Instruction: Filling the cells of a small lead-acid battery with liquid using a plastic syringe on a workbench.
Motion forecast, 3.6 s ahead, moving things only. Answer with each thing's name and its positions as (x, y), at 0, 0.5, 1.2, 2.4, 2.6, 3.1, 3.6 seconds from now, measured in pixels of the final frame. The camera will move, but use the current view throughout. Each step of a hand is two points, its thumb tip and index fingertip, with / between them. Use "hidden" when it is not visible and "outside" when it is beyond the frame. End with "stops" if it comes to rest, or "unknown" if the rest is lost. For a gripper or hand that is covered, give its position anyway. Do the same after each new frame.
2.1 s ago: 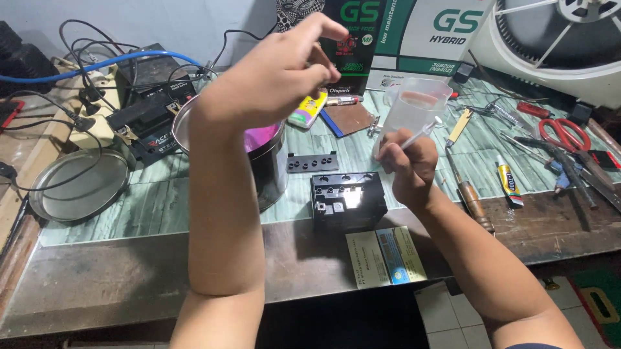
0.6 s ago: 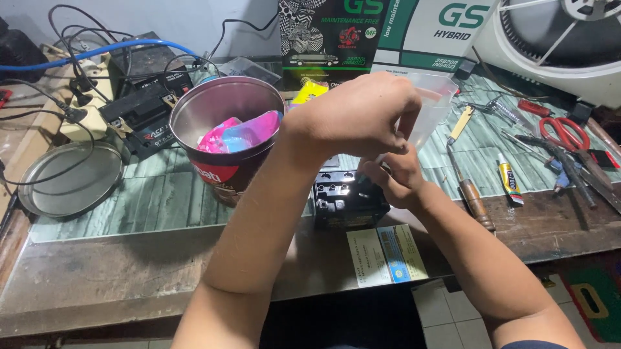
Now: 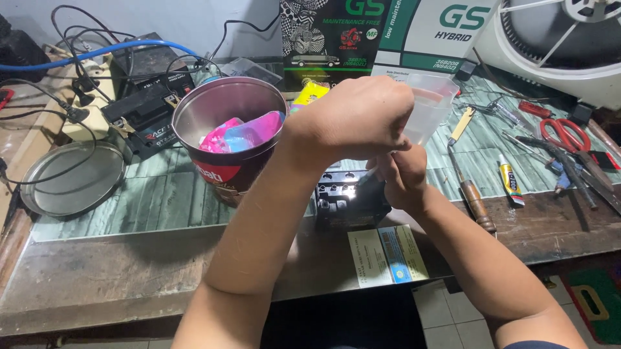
thin plastic syringe with needle: (380, 164) (379, 170) (379, 166) (389, 151) (388, 149) (388, 147) (389, 142)
left hand: (405, 143)/(398, 134) (403, 143)/(404, 127) (416, 130)/(394, 113) (443, 107)/(411, 91) (443, 103)/(409, 87) (443, 99)/(414, 82) (391, 122)/(385, 130)
right hand: (394, 151)/(371, 167) (393, 154)/(374, 171) (384, 152)/(376, 170) (378, 157)/(373, 174) (378, 157)/(372, 173) (377, 157)/(370, 171) (385, 159)/(366, 154)

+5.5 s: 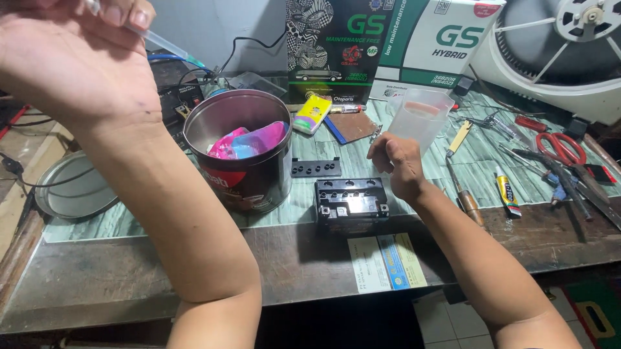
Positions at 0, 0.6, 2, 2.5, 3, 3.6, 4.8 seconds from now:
thin plastic syringe with needle: (147, 35) (170, 65) (186, 70) (186, 70) (181, 67) (176, 63) (176, 64)
left hand: outside/(58, 23) outside/(87, 27) outside/(113, 23) outside/(111, 26) outside/(101, 23) outside/(98, 17) outside/(105, 8)
right hand: (389, 142)/(370, 161) (384, 144)/(367, 167) (378, 148)/(361, 173) (375, 151)/(364, 173) stops

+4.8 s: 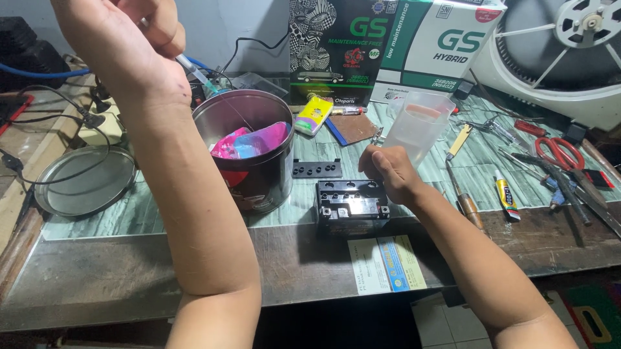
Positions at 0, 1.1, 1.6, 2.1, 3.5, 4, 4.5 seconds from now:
thin plastic syringe with needle: (183, 62) (191, 68) (281, 82) hidden (381, 170) (375, 169) (369, 174)
left hand: outside/(114, 5) outside (293, 19)/(293, 34) (437, 111)/(458, 106) (404, 138)/(398, 140) (382, 143)/(390, 147) (374, 148)/(375, 146)
right hand: (375, 153)/(364, 176) (375, 153)/(364, 176) (386, 144)/(377, 155) (397, 143)/(403, 131) (386, 165)/(378, 162) (376, 163)/(372, 164) (373, 165)/(364, 176)

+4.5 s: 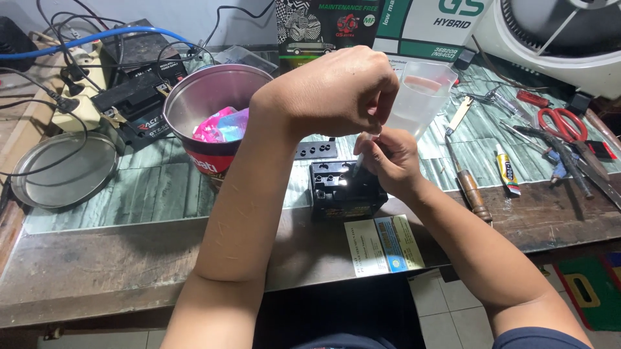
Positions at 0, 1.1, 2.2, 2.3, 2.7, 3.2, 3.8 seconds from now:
thin plastic syringe with needle: (364, 153) (366, 144) (365, 139) (365, 137) (366, 137) (367, 134) (370, 129)
left hand: (369, 125)/(370, 123) (366, 110)/(376, 119) (389, 95)/(386, 101) (390, 93)/(386, 99) (388, 87)/(389, 88) (391, 79)/(391, 81) (392, 74)/(398, 67)

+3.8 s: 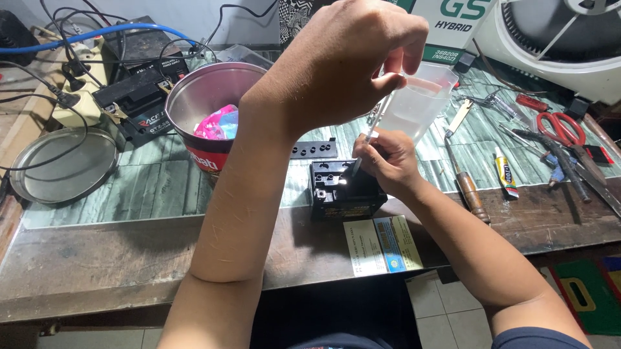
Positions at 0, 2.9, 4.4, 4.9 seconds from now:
thin plastic syringe with needle: (372, 130) hidden (312, 54) (312, 46)
left hand: (395, 76)/(402, 69) (384, 52)/(372, 63) (518, 340)/(529, 333) (459, 312)/(508, 296)
right hand: (362, 146)/(356, 160) outside (383, 5)/(335, 50) outside/(341, 42)

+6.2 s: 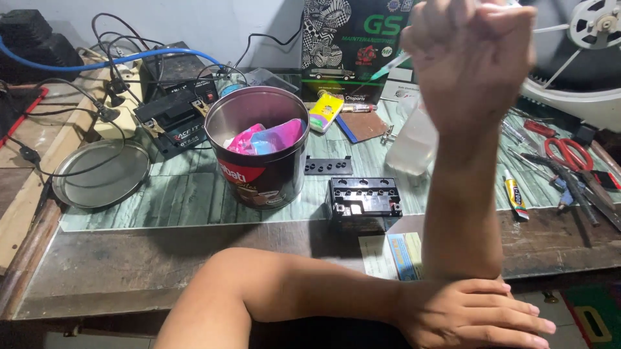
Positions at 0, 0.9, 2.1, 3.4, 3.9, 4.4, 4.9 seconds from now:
thin plastic syringe with needle: (408, 55) (403, 155) (394, 161) stops
left hand: outside/(533, 343) outside/(535, 336) (394, 149)/(386, 140) (392, 142)/(413, 143) (394, 142)/(400, 150) stops
right hand: (487, 7)/(461, 36) (403, 155)/(400, 158) (398, 151)/(400, 146) (402, 149)/(419, 142) (405, 148)/(420, 134) (413, 144)/(415, 135) (405, 145)/(417, 130)

